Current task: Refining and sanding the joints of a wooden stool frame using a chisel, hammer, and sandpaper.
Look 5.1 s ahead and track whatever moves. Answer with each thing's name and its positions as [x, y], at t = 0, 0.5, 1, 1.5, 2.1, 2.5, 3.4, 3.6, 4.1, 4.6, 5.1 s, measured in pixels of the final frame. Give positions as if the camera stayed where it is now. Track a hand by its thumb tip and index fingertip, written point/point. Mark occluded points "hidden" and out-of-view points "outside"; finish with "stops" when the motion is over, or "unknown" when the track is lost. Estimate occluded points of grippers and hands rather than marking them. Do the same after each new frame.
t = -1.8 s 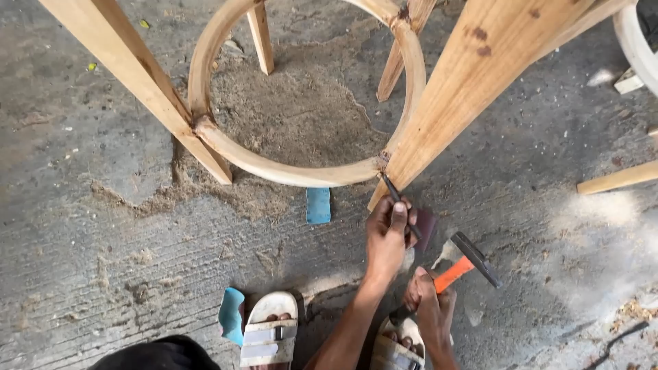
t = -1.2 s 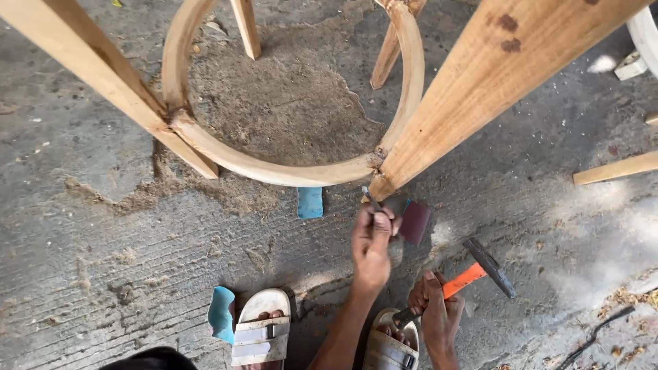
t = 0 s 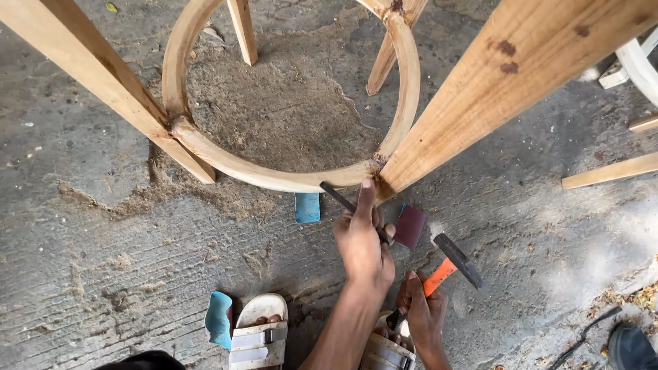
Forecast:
hammer with orange handle: [438, 276] [439, 255] [459, 275] [463, 284] [450, 300] [454, 295] [449, 284] [454, 284] [461, 283] [456, 279] [455, 276]
thin steel chisel: [355, 211] [346, 228] [405, 221] [409, 215] [411, 213] [411, 213] [398, 213] [391, 211] [344, 207] [366, 202] [359, 200]
left hand: [369, 184]/[370, 214] [350, 197]/[368, 207] [405, 214]/[418, 214] [406, 212]/[418, 214] [404, 209]/[419, 212] [403, 207]/[416, 212] [397, 205]/[410, 213] [394, 213]/[405, 216] [335, 200]/[359, 206] [373, 187]/[366, 168] [364, 191]/[369, 170]
right hand: [412, 273]/[409, 298] [410, 252]/[410, 283] [436, 273]/[420, 281] [441, 280]/[423, 287] [416, 287]/[410, 307] [419, 286]/[419, 305] [419, 274]/[419, 303] [424, 276]/[422, 303] [431, 276]/[429, 302] [427, 275]/[422, 299] [427, 273]/[421, 298]

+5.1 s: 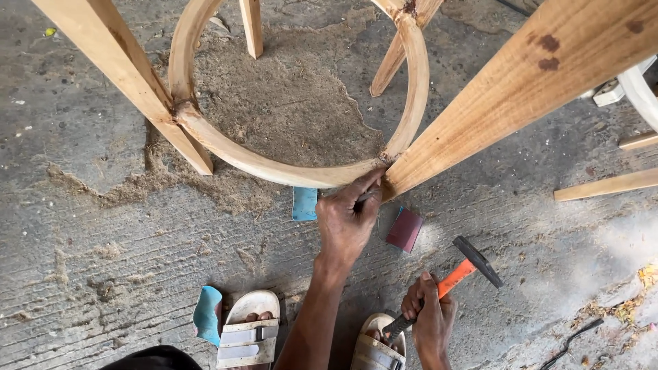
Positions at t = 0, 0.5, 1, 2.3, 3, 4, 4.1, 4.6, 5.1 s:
hammer with orange handle: [453, 279] [453, 278] [456, 277] [476, 276] [449, 293] [448, 285] [460, 296] stops
thin steel chisel: [365, 197] [374, 201] [348, 200] [413, 219] [412, 219] [416, 212] [416, 212] [403, 214] [414, 223]
left hand: [371, 189]/[378, 168] [376, 181]/[381, 170] [352, 178]/[353, 179] [407, 213]/[419, 212] [403, 213]/[419, 212] [407, 205]/[419, 207] [406, 207]/[420, 207] [399, 215]/[411, 212] [408, 217]/[418, 221]
right hand: [426, 275]/[419, 299] [425, 275]/[418, 298] [429, 274]/[422, 296] [459, 274]/[443, 266] [418, 290]/[422, 312] [422, 278]/[418, 305] [429, 279]/[423, 307] [433, 287]/[430, 310] [435, 287]/[429, 313]

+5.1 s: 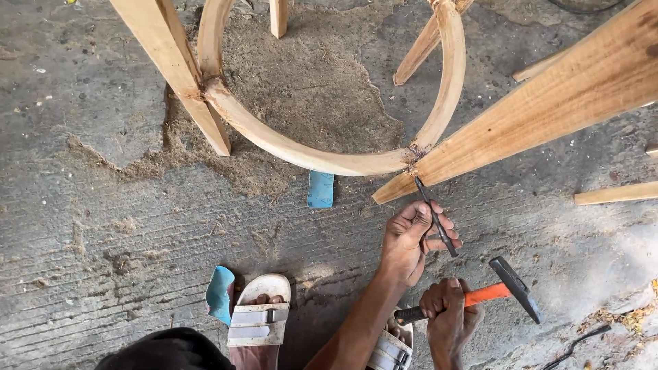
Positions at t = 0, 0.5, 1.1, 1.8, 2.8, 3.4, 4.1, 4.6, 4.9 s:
hammer with orange handle: [479, 296] [472, 295] [458, 287] [456, 272] [472, 262] [471, 267] [456, 265] [459, 269] [465, 274]
thin steel chisel: [436, 216] [433, 214] [435, 211] [431, 203] hidden hidden hidden [402, 209] [431, 217]
left hand: [431, 209]/[440, 213] [431, 208]/[436, 213] [432, 209]/[436, 210] [425, 202]/[437, 202] [414, 187]/[406, 187] [379, 186]/[390, 187] [391, 178]/[388, 190] [402, 208]/[421, 200] [431, 206]/[437, 216]
right hand: [452, 281]/[444, 306] [446, 282]/[439, 306] [430, 278]/[425, 301] [430, 266]/[425, 292] [444, 249]/[433, 273] [443, 259]/[435, 284] [433, 260]/[425, 285] [439, 269]/[428, 290] [447, 272]/[430, 292]

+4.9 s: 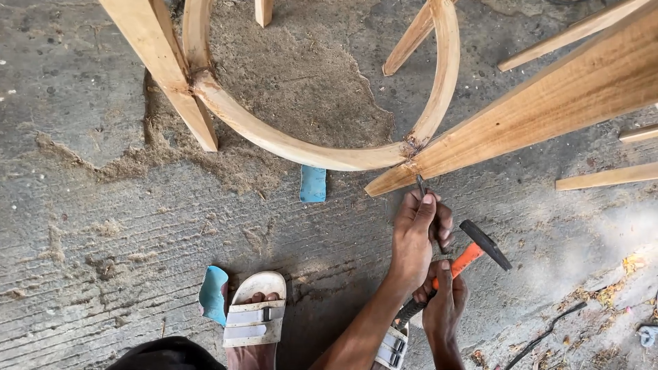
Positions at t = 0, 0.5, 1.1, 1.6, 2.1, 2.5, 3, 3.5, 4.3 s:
hammer with orange handle: [462, 263] [494, 255] [517, 235] [543, 253] [558, 227] [564, 250] [514, 206] [517, 203] [563, 200]
thin steel chisel: [430, 209] [448, 215] [460, 198] [454, 173] [430, 143] [430, 148] [436, 151] [434, 153] [416, 148]
left hand: [430, 197]/[436, 208] [434, 197]/[444, 203] [445, 205]/[427, 181] [439, 173]/[459, 168] [420, 167]/[431, 159] [427, 162]/[430, 157] [405, 169]/[430, 159] [406, 168]/[423, 167] [419, 163]/[414, 169]
right hand: [444, 262]/[427, 281] [468, 255]/[465, 234] [478, 214]/[487, 202] [501, 252]/[529, 271] [547, 253]/[528, 234] [541, 264]/[538, 240] [520, 243]/[510, 201] [520, 236]/[512, 210] [556, 241]/[534, 209]

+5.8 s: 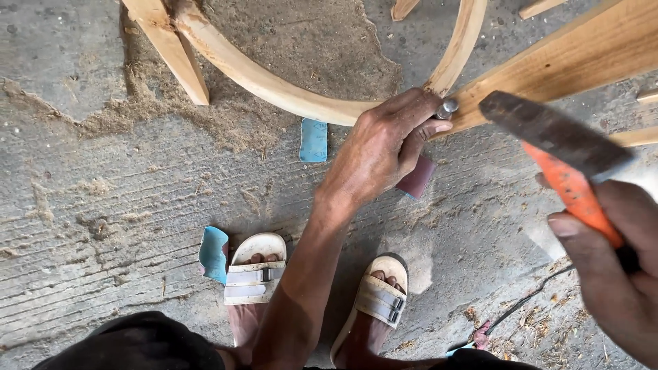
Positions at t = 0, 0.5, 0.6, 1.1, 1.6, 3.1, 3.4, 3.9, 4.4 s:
hammer with orange handle: [572, 188] [547, 178] [532, 175] [546, 173] [529, 168] [576, 179] [535, 189] [538, 188] [549, 188]
thin steel chisel: [446, 109] [453, 116] [444, 118] [443, 116] [446, 116] [440, 118] [444, 123] [439, 119] [454, 123]
left hand: [437, 123]/[453, 110] [415, 132]/[453, 107] [408, 132]/[447, 111] [415, 126]/[441, 114] [417, 133]/[443, 113] [416, 129]/[446, 120] [414, 130]/[443, 120] [418, 130]/[444, 127] [419, 133]/[454, 117]
right hand: [560, 224]/[542, 183] [537, 211]/[528, 173] [533, 207]/[519, 172] [542, 207]/[533, 165] [530, 208]/[521, 172] [567, 216]/[552, 169] [532, 219]/[525, 171] [537, 222]/[519, 172] [543, 220]/[521, 159]

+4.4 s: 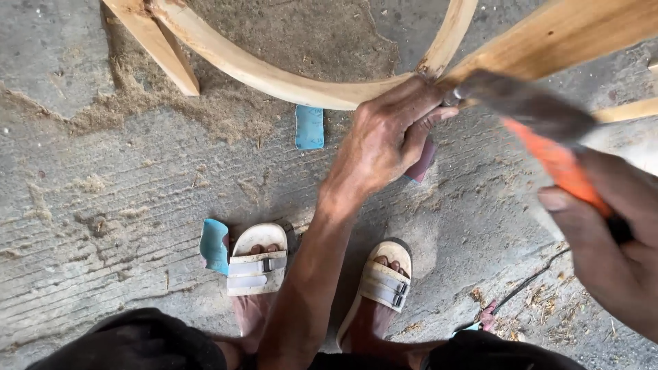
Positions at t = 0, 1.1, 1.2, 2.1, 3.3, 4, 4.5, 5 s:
hammer with orange handle: [553, 159] [608, 155] [544, 155] [575, 156] [506, 152] [592, 129] [554, 146] [516, 137]
thin steel chisel: [451, 97] [447, 86] [452, 88] [429, 82] [427, 86] [436, 67] [441, 74] [449, 62]
left hand: [415, 109]/[452, 89] [410, 106]/[453, 83] [410, 110]/[454, 83] [413, 96]/[427, 92] [408, 102]/[431, 90] [418, 85]/[433, 78] [419, 87]/[429, 89] [425, 86]/[443, 75]
right hand: [548, 194]/[523, 130] [588, 190]/[572, 142] [546, 190]/[526, 139] [569, 196]/[558, 156] [515, 186]/[508, 146] [576, 169]/[572, 119] [539, 181]/[532, 166] [528, 181]/[518, 132]

